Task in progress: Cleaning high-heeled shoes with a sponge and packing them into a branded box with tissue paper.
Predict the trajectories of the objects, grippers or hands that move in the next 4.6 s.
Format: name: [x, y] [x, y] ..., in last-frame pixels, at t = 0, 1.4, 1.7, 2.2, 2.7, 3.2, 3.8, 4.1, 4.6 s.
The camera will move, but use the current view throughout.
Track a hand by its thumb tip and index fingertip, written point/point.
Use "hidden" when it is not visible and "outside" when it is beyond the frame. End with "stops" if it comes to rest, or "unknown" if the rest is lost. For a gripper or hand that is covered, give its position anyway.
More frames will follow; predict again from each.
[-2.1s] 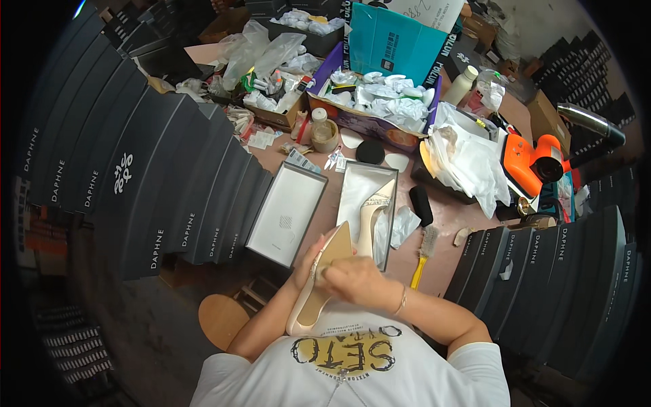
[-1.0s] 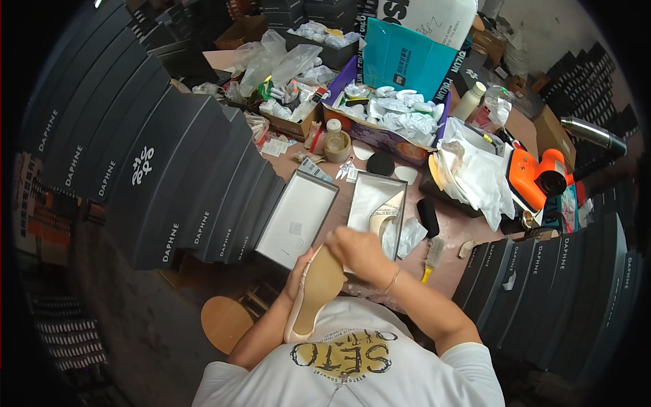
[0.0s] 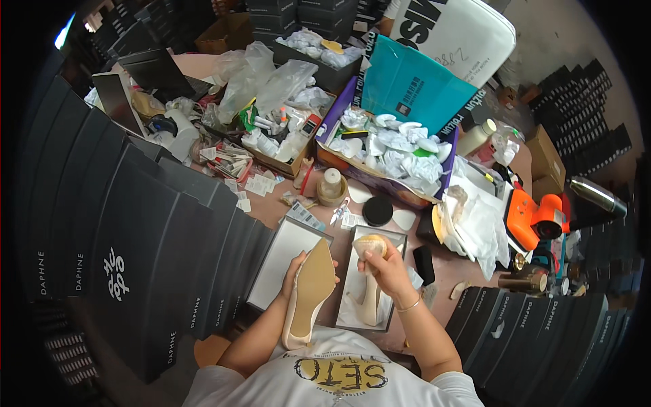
cream high-heeled shoe: [309, 291] [308, 279] [303, 283] [324, 316] [324, 326] [323, 326] [316, 332] [319, 334] [313, 334]
small stained cleaning sponge: [369, 246] [360, 182] [343, 198] [330, 324] [330, 339] [325, 342] [327, 311] [339, 287] [319, 298]
left hand: [301, 252]/[328, 256] [295, 246]/[324, 240] [294, 248]/[319, 241] [329, 284]/[348, 273] [326, 294]/[349, 286] [324, 295]/[350, 284] [320, 296]/[345, 286] [318, 294]/[347, 293] [312, 288]/[343, 285]
right hand: [365, 251]/[363, 237] [359, 186]/[362, 163] [339, 210]/[338, 189] [332, 317]/[344, 316] [327, 348]/[339, 344] [329, 335]/[342, 335] [325, 318]/[338, 316] [321, 325]/[333, 321] [310, 327]/[322, 322]

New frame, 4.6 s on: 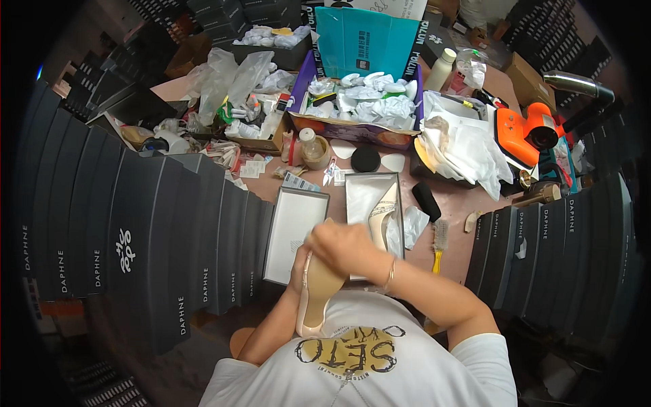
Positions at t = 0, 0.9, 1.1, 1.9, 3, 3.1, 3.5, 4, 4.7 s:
cream high-heeled shoe: [319, 285] [321, 277] [322, 277] [322, 275] [320, 269] [321, 270] [319, 264] stops
small stained cleaning sponge: [310, 240] [334, 255] [336, 250] [327, 223] [320, 220] [318, 224] [317, 262] [328, 278] [331, 219]
left hand: [306, 236]/[337, 229] [313, 237]/[342, 226] [315, 239]/[343, 227] [312, 234]/[336, 225] [317, 222]/[341, 214] [314, 222]/[336, 214] [314, 223]/[339, 217] stops
right hand: [309, 271]/[319, 264] [333, 267]/[344, 263] [334, 276]/[344, 272] [325, 251]/[333, 246] [318, 230]/[333, 226] [316, 239]/[330, 234] [320, 252]/[334, 246] [332, 269]/[341, 264] [321, 277]/[327, 271]

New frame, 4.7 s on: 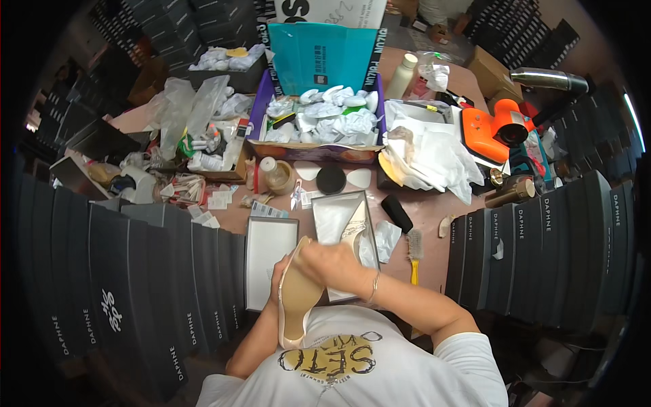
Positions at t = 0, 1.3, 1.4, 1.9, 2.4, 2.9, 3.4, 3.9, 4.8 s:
cream high-heeled shoe: [298, 293] [298, 306] [295, 305] [304, 297] [298, 306] [300, 299] [308, 298] [290, 298] [294, 279]
cream high-heeled shoe: [353, 230] [353, 230] [353, 230] [353, 230] [353, 230] [353, 230] [353, 230] [352, 236] [349, 272]
small stained cleaning sponge: [302, 252] [286, 258] [284, 274] [298, 243] [287, 285] [306, 317] [341, 227] [350, 263] [382, 284]
left hand: [285, 255]/[312, 247] [281, 263]/[308, 248] [279, 264]/[305, 252] [289, 258]/[310, 246] [288, 263]/[311, 252] [287, 260]/[312, 249] [292, 262]/[321, 250] [271, 272]/[304, 268] [254, 269]/[299, 240]
right hand: [300, 310]/[305, 304] [286, 296]/[295, 288] [283, 294]/[293, 287] [292, 265]/[303, 261] [290, 291]/[301, 284] [311, 309]/[316, 305] [337, 226]/[336, 233] [346, 262]/[351, 261] [379, 269]/[370, 266]

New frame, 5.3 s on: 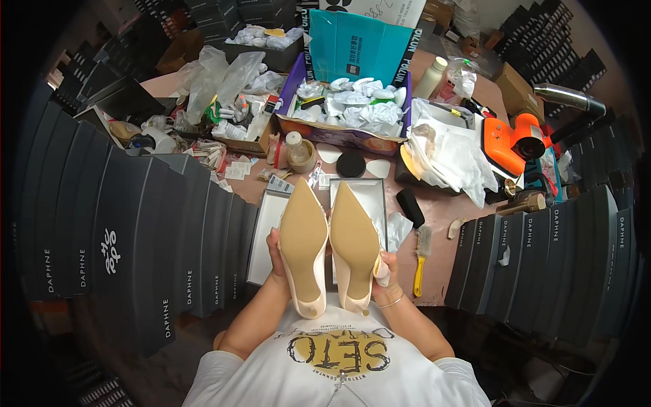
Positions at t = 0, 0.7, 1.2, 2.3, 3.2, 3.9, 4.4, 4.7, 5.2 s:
cream high-heeled shoe: [304, 247] [307, 250] [308, 253] [326, 251] [329, 253] [294, 240] [298, 242] [306, 252] [443, 260]
cream high-heeled shoe: [353, 246] [341, 246] [340, 250] [359, 253] [357, 246] [271, 266] [315, 259] stops
small stained cleaning sponge: [380, 271] [371, 260] [376, 262] [352, 246] [331, 280] [320, 175] stops
translucent white shoe bag: hidden hidden hidden hidden hidden [347, 243] [347, 243] [347, 243] [371, 241]
left hand: [268, 224]/[314, 207] [275, 220]/[319, 220] [276, 227]/[319, 224] [304, 221]/[343, 221] [308, 226]/[347, 224] [281, 234]/[272, 229] [294, 255]/[297, 248] [293, 263]/[291, 245] [358, 244]/[358, 227]
right hand: [379, 250]/[362, 243] [370, 243]/[359, 240] [378, 257]/[376, 252] [364, 256]/[352, 242] [348, 282]/[333, 278] [334, 215]/[342, 194] [334, 248]/[332, 236] [332, 275]/[332, 255] [435, 298]/[433, 275]

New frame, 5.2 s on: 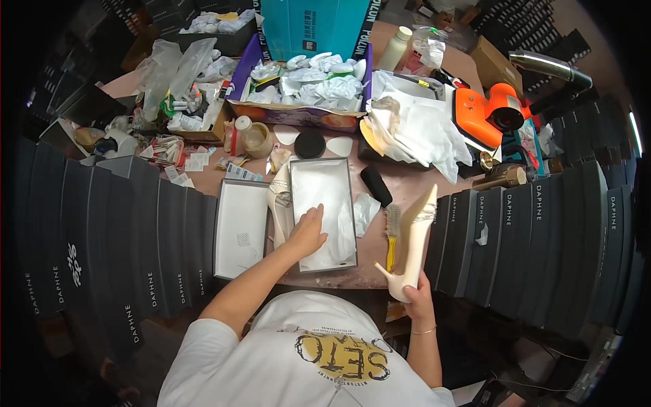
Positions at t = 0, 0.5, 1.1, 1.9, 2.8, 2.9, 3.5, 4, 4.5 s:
cream high-heeled shoe: [413, 244] [383, 227] [330, 223] [387, 229] [385, 339] [358, 362] [339, 325] [372, 307] [407, 243]
translucent white shoe bag: [334, 226] [319, 243] [289, 216] [332, 282] [340, 298] [353, 312] [315, 310] [352, 319] [407, 254]
left hand: [323, 229]/[322, 210] [285, 199]/[285, 197] [264, 171]/[276, 169] [304, 264]/[295, 259] [332, 261]/[330, 256] [334, 274]/[337, 267] [323, 337]/[331, 340] [348, 342]/[358, 344] [404, 319]/[418, 314]
right hand: [405, 285]/[403, 259] [405, 280]/[376, 248] [355, 272]/[329, 241] [403, 270]/[379, 244] [397, 392]/[378, 356] [380, 406]/[364, 372] [353, 347]/[340, 329] [361, 333]/[357, 307] [424, 250]/[406, 228]

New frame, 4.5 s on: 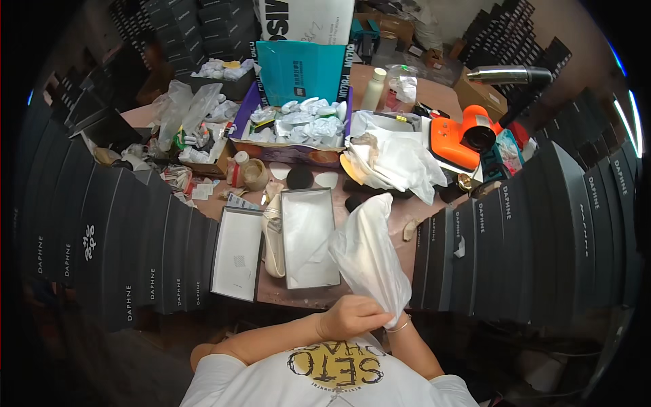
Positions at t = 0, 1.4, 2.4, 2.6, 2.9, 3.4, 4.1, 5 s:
cream high-heeled shoe: [378, 254] [259, 219] [365, 257] [316, 237] [324, 234] [418, 214] hidden hidden
translucent white shoe bag: [370, 256] [269, 220] [355, 261] [305, 242] [312, 236] [406, 217] hidden hidden
translucent white shoe bag: [349, 238] [349, 238] [349, 238] [349, 238] [349, 238] [349, 238] [349, 238] [384, 235]
white foam wrapping sheet: [309, 237] [309, 237] [277, 226] [267, 226] [268, 227] [309, 238] [318, 239] [322, 231]
left hand: [378, 323]/[389, 316] [252, 242]/[266, 237] [245, 237]/[246, 232] [240, 256]/[241, 251] [242, 259]/[243, 258] [249, 265]/[250, 262] [287, 289]/[292, 280] [340, 262]/[334, 230]
right hand: [394, 259]/[377, 242] [283, 305]/[284, 272] [346, 290]/[347, 268] [302, 264]/[316, 251] [312, 254]/[320, 244] [401, 239]/[413, 225] [304, 262]/[310, 247] [397, 222]/[401, 225]

